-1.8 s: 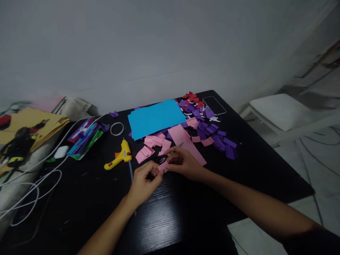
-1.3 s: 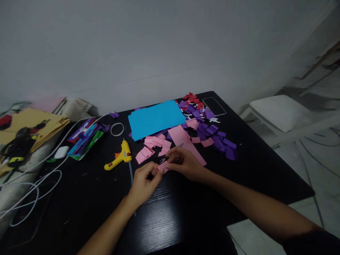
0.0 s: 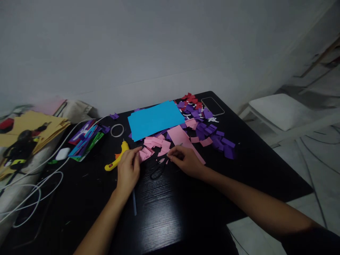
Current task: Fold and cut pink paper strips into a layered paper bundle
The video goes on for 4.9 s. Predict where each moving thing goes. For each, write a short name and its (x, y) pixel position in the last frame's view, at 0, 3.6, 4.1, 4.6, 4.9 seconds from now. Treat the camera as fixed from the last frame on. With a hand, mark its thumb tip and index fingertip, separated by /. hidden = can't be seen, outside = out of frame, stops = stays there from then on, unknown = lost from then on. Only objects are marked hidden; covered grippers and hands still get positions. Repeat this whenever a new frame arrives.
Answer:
left hand: (139, 153)/(143, 148) (169, 174)/(168, 168) (168, 174)/(168, 167) stops

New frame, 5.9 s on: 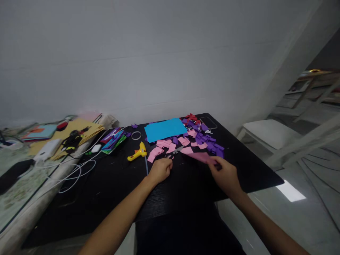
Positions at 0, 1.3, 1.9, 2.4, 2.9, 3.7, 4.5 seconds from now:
long pink paper strip: (200, 157) (169, 168) (164, 162) (163, 158) (164, 160) (163, 158) (164, 156)
left hand: (175, 165)/(172, 167) (164, 155)/(167, 162) (166, 153)/(175, 162) (170, 154)/(172, 163) (172, 154)/(173, 163) (169, 150)/(168, 157) (170, 150)/(169, 154)
right hand: (208, 160)/(206, 160) (171, 156)/(174, 159) (170, 155)/(173, 159) (171, 152)/(171, 156) (171, 150)/(174, 158) (169, 149)/(172, 154) (170, 149)/(172, 154)

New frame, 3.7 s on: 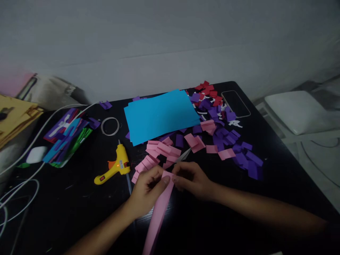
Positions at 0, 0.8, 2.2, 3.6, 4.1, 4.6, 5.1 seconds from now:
long pink paper strip: (158, 213) (159, 212) (159, 209) (152, 231) (154, 226) stops
left hand: (170, 176)/(168, 186) (171, 176)/(170, 184) (169, 171)/(167, 180) (173, 185)/(169, 191) stops
right hand: (171, 179)/(175, 182) (172, 176)/(175, 181) (173, 179)/(172, 169) (172, 191)/(171, 183) stops

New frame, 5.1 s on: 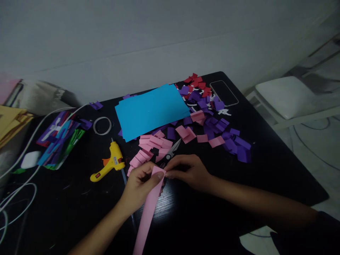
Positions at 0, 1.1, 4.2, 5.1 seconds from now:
long pink paper strip: (149, 210) (149, 211) (150, 191) (145, 206)

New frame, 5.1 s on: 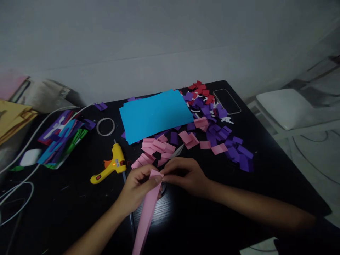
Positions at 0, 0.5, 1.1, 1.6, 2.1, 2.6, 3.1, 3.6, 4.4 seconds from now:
left hand: (163, 176)/(160, 181) (163, 176)/(160, 182) (163, 174)/(161, 181) (164, 175)/(161, 181) (162, 174)/(160, 181) (165, 173)/(164, 182) (158, 167)/(156, 180) (160, 168)/(156, 179) (162, 170)/(160, 180)
right hand: (162, 181)/(161, 175) (162, 181)/(161, 175) (163, 180)/(162, 173) (163, 181)/(163, 175) (163, 181)/(164, 175) (163, 177)/(167, 177) (165, 173)/(169, 175) (164, 173)/(169, 174) (163, 174)/(169, 178)

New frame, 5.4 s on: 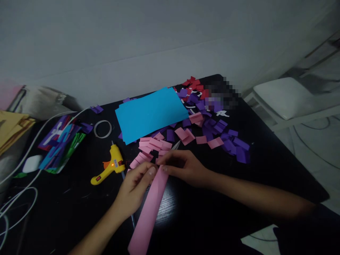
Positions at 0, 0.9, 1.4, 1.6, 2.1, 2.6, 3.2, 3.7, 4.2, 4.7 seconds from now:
long pink paper strip: (149, 210) (147, 207) (147, 207) (147, 206) (147, 206) (148, 206) (148, 207) (153, 211) (157, 205) (165, 204)
left hand: (156, 168)/(157, 179) (158, 172)/(158, 166) (158, 172)/(158, 164) (158, 172)/(158, 164) (158, 172)/(159, 164) (158, 173)/(158, 163) (159, 172)/(159, 164) (158, 171)/(157, 179) (155, 168)/(154, 176) (154, 165)/(154, 172)
right hand: (161, 170)/(159, 166) (160, 165)/(162, 161) (161, 165)/(162, 159) (161, 165)/(162, 160) (161, 164)/(161, 161) (161, 165)/(163, 160) (161, 166)/(162, 161) (158, 173)/(159, 169) (160, 170)/(163, 159) (157, 172)/(161, 172)

